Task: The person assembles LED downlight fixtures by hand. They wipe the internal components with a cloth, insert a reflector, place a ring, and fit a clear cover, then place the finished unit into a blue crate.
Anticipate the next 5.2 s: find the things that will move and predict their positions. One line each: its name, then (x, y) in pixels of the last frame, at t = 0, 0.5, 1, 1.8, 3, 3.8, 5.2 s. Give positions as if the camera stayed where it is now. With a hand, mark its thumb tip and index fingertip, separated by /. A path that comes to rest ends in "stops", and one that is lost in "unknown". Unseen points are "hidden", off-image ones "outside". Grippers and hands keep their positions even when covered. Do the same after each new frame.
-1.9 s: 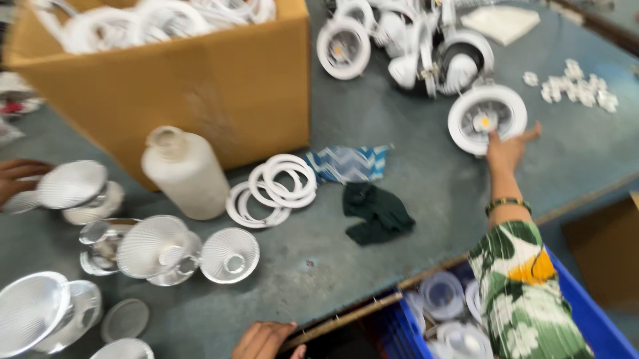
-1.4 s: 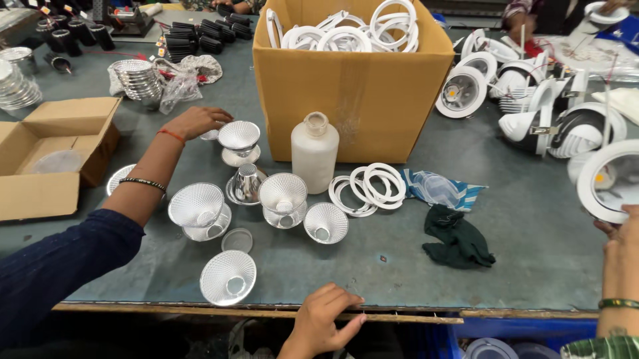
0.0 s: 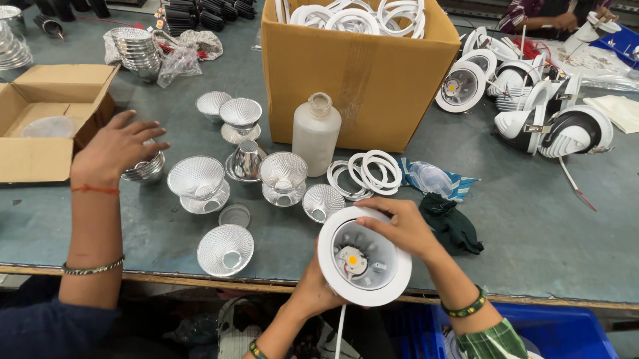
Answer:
white LED downlight fixture: (363, 256) (357, 261) (354, 277) (365, 281) (373, 281) (384, 288) (371, 288)
dark green cloth: (450, 224) (450, 224) (445, 227) (463, 234) (397, 271) (400, 274) (426, 246)
left hand: (366, 300)/(338, 230) (356, 298)/(336, 249) (345, 314)/(333, 267) (353, 314)/(344, 269) (363, 312)/(353, 259) (371, 314)/(358, 249) (360, 309)/(346, 253)
right hand: (361, 221)/(358, 204) (464, 204)/(455, 198) (457, 239)/(474, 231) (510, 215)/(503, 218) (401, 292)/(393, 286) (399, 305)/(381, 292) (457, 204)/(462, 193)

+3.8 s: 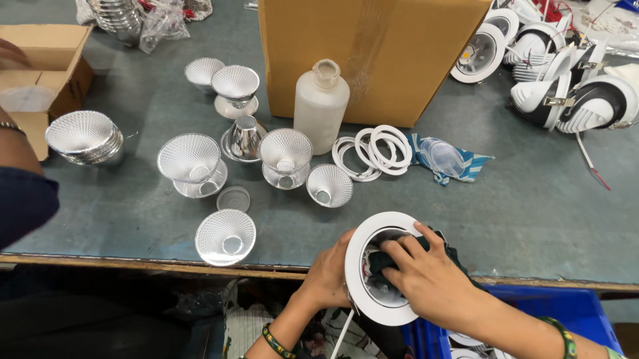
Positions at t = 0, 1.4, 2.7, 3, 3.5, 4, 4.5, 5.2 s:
white LED downlight fixture: (387, 267) (373, 266) (370, 257) (354, 252) (353, 252) (354, 252) (361, 251) (383, 255)
dark green cloth: (409, 254) (435, 224) stops
translucent white plastic bottle: (321, 108) (321, 108) (443, 100) (522, 165) (521, 167) (529, 159) (486, 142) (327, 103)
left hand: (372, 292)/(361, 228) (361, 288)/(346, 231) (358, 291)/(348, 241) (347, 289)/(335, 240) (342, 287)/(335, 244) (342, 285)/(334, 245) (351, 286)/(341, 240) (370, 284)/(356, 226)
right hand: (403, 285)/(384, 271) (463, 179)/(469, 168) (425, 135)/(480, 71) (511, 184)/(476, 164) (506, 182)/(467, 168) (512, 172)/(471, 159) (470, 176)/(514, 115) (314, 122)/(341, 80)

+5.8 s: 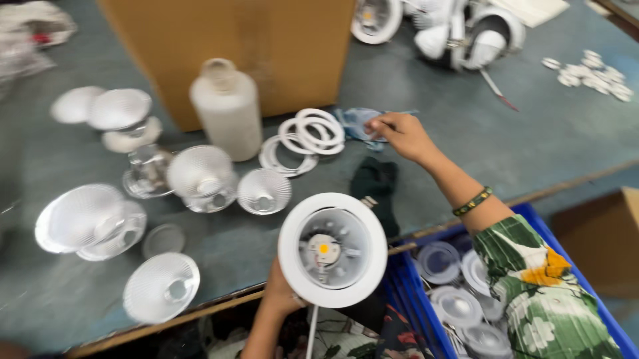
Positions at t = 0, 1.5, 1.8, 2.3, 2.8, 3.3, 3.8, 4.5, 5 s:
white LED downlight fixture: (332, 249) (330, 243) (321, 249) (326, 242) (336, 234) (338, 234) (334, 239) (347, 241) (345, 243)
dark green cloth: (375, 187) (391, 168) (373, 187) (380, 186) (387, 184) (388, 184) (337, 242) (365, 225) (372, 228)
left hand: (328, 287)/(306, 241) (322, 281)/(303, 243) (320, 288)/(299, 245) (322, 281)/(300, 238) (332, 270)/(307, 228) (336, 270)/(308, 220) (337, 275)/(312, 228) (343, 273)/(309, 216) (340, 275)/(309, 221)
right hand: (373, 122)/(368, 124) (400, 131)/(398, 129) (380, 184)/(374, 176) (388, 171)/(385, 168) (396, 150)/(392, 159) (392, 163)/(398, 153) (348, 285)/(336, 247) (357, 305)/(336, 239) (350, 316)/(334, 247)

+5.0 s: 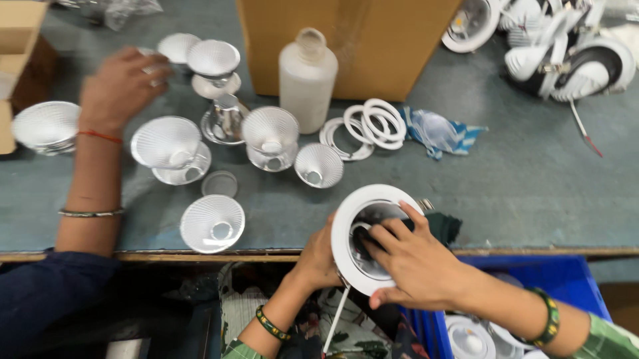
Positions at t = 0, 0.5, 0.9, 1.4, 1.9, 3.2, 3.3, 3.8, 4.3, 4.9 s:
white LED downlight fixture: (377, 240) (371, 253) (370, 252) (374, 250) (374, 247) (365, 248) (366, 250) (367, 251) (369, 248) (374, 246)
dark green cloth: (414, 231) (415, 240) (418, 238) (418, 239) (420, 236) (456, 221) (456, 217) (455, 228) (361, 237) (359, 233)
left hand: (364, 269)/(348, 209) (357, 269)/(342, 213) (357, 272)/(341, 214) (359, 266)/(343, 211) (359, 265)/(344, 210) (351, 269)/(334, 215) (351, 269)/(333, 214) (351, 270)/(335, 216) (353, 269)/(342, 219) (356, 266)/(343, 211)
right hand: (368, 308)/(367, 240) (367, 318)/(367, 250) (363, 317)/(370, 243) (362, 316)/(364, 249) (359, 312)/(373, 243) (481, 207)/(495, 188) (482, 202)/(496, 188) (480, 223)/(484, 219) (387, 253)/(365, 243) (404, 245)/(400, 241)

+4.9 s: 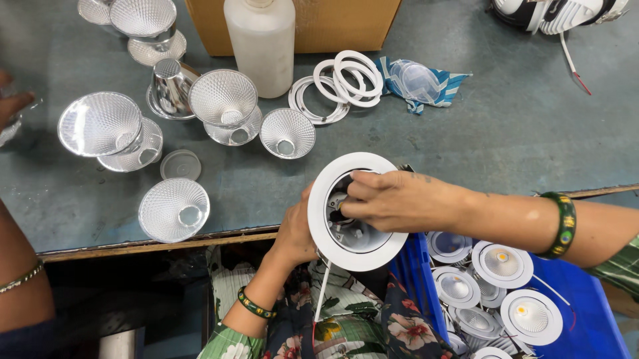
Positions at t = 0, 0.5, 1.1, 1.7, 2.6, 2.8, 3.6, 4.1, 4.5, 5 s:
white LED downlight fixture: (357, 211) (356, 210) (355, 212) (360, 208) (372, 201) (372, 201) (357, 203) stops
dark green cloth: (341, 199) (356, 186) (427, 179) (409, 156) hidden hidden (423, 156) stops
small silver reflector cup: (288, 134) (288, 134) (288, 134) (288, 134) (287, 129) (289, 131) (370, 204) (357, 205) stops
left hand: (341, 233)/(322, 178) (341, 233)/(319, 178) (340, 235)/(318, 179) (342, 231)/(323, 174) (354, 234)/(335, 166) (355, 234)/(334, 165) (346, 234)/(321, 174) stops
right hand: (386, 208)/(383, 204) (389, 205)/(364, 198) (443, 160)/(443, 146) (419, 166)/(427, 165) (306, 158)/(282, 92) (305, 155)/(286, 99) (376, 236)/(372, 177) (358, 239)/(362, 182) (348, 237)/(358, 181) (358, 244)/(350, 183)

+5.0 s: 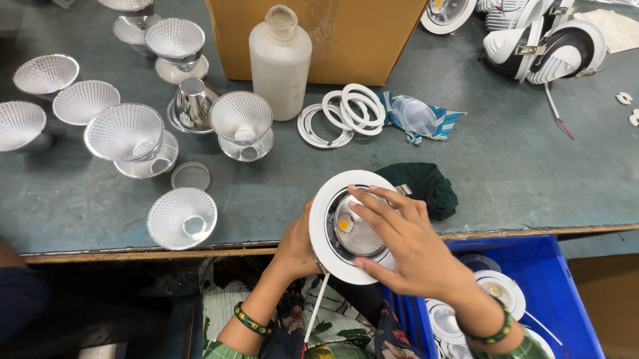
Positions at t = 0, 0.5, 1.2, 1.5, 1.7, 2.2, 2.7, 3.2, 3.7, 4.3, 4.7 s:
white LED downlight fixture: (356, 226) (358, 228) (356, 228) (363, 226) (375, 218) (369, 186) (375, 205) (371, 226) (353, 230) stops
small silver reflector cup: (360, 224) (358, 226) (364, 229) (387, 210) (347, 112) (320, 154) (309, 163) stops
silver reflector cup: (241, 118) (241, 118) (241, 118) (241, 118) (241, 118) (241, 118) (240, 112) (291, 119) (384, 236) (363, 225) (363, 223)
left hand: (346, 258)/(325, 194) (346, 258)/(327, 194) (345, 261)/(326, 194) (350, 259)/(335, 192) (355, 258)/(346, 188) (351, 227)/(346, 178) (351, 235)/(344, 194) (353, 259)/(335, 185) (341, 253)/(323, 191) stops
right hand: (356, 265)/(352, 205) (356, 263)/(358, 197) (356, 263)/(366, 201) (385, 243)/(421, 172) (359, 142)/(371, 80) (325, 156)/(306, 104) (269, 149)/(247, 89) (315, 162)/(290, 82) (369, 276)/(384, 200) (356, 265)/(357, 199) (365, 265)/(359, 189)

